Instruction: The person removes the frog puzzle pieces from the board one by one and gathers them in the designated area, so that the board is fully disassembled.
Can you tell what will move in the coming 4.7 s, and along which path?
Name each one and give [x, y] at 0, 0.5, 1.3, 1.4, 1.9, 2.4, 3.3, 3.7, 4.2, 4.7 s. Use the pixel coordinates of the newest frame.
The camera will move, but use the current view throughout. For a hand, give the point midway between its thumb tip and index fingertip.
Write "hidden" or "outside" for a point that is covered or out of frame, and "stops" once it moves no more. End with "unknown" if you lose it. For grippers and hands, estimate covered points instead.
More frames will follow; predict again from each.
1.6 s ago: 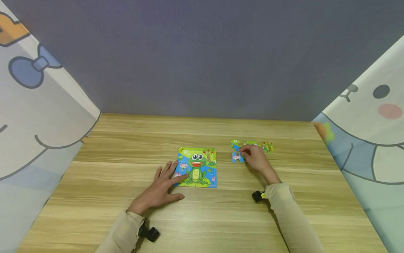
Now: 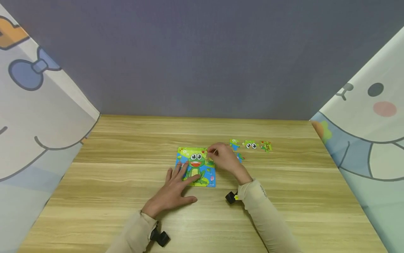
puzzle piece with red frog mouth: [195, 166] [195, 166] [195, 166] [195, 166] [195, 165] [195, 165] [205, 159] [223, 157] [240, 156] [251, 157]
right hand: [206, 155] [194, 162] [193, 165] [194, 165] [194, 165] [194, 160] [206, 153] [225, 150] [243, 149] [255, 151]

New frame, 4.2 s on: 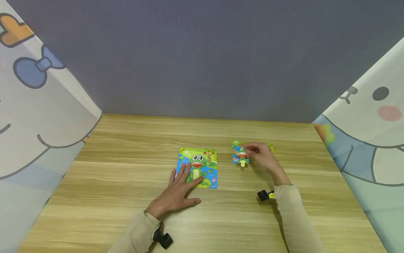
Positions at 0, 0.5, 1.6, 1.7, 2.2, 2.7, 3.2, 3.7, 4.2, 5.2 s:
puzzle piece with red frog mouth: [242, 158] [253, 159] stops
right hand: [245, 151] [257, 153] [259, 155] [259, 155] [259, 154] [260, 154] [254, 151] [239, 150] [217, 155] [204, 168]

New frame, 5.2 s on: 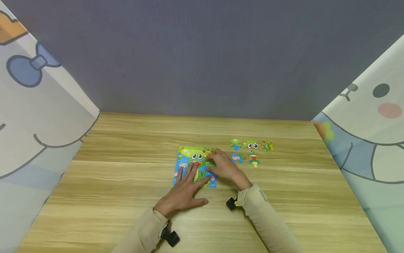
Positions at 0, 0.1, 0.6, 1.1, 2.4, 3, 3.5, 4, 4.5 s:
blue and green edge puzzle piece: [210, 166] [210, 166] [209, 165] [209, 165] [219, 159] [246, 155] [261, 155] [269, 156] [271, 159]
right hand: [204, 167] [204, 167] [203, 167] [206, 165] [221, 154] [249, 150] [266, 149] [274, 151] [275, 153]

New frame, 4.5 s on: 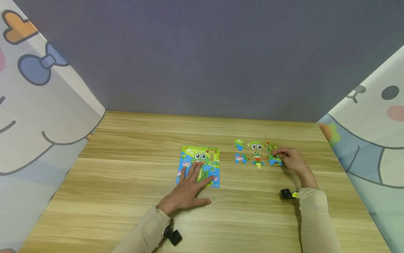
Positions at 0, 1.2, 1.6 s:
right hand: [279, 155] [286, 152] [288, 147]

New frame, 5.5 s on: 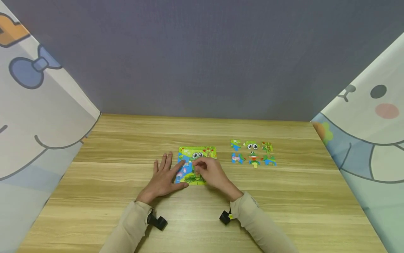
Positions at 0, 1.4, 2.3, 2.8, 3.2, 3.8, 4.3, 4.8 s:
corner puzzle piece with lotus and lily pad: [186, 173] [228, 174] [238, 176] stops
right hand: [192, 169] [234, 174] [244, 176] [244, 176] [244, 175] [242, 172] [224, 167] [203, 171]

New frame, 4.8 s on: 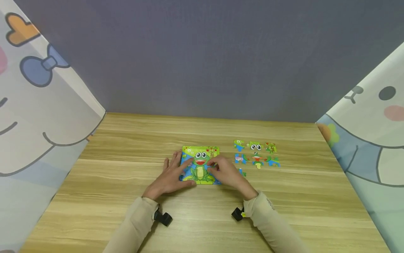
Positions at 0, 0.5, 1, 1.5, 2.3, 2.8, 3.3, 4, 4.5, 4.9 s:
puzzle piece with frog belly and feet: [200, 177] [200, 177] [200, 176] [200, 176] [200, 175] [200, 174] [202, 173] [220, 171] [237, 171] [245, 170]
right hand: [206, 171] [202, 175] [201, 177] [201, 177] [202, 174] [203, 174] [205, 171] [226, 169] [243, 170] [252, 170]

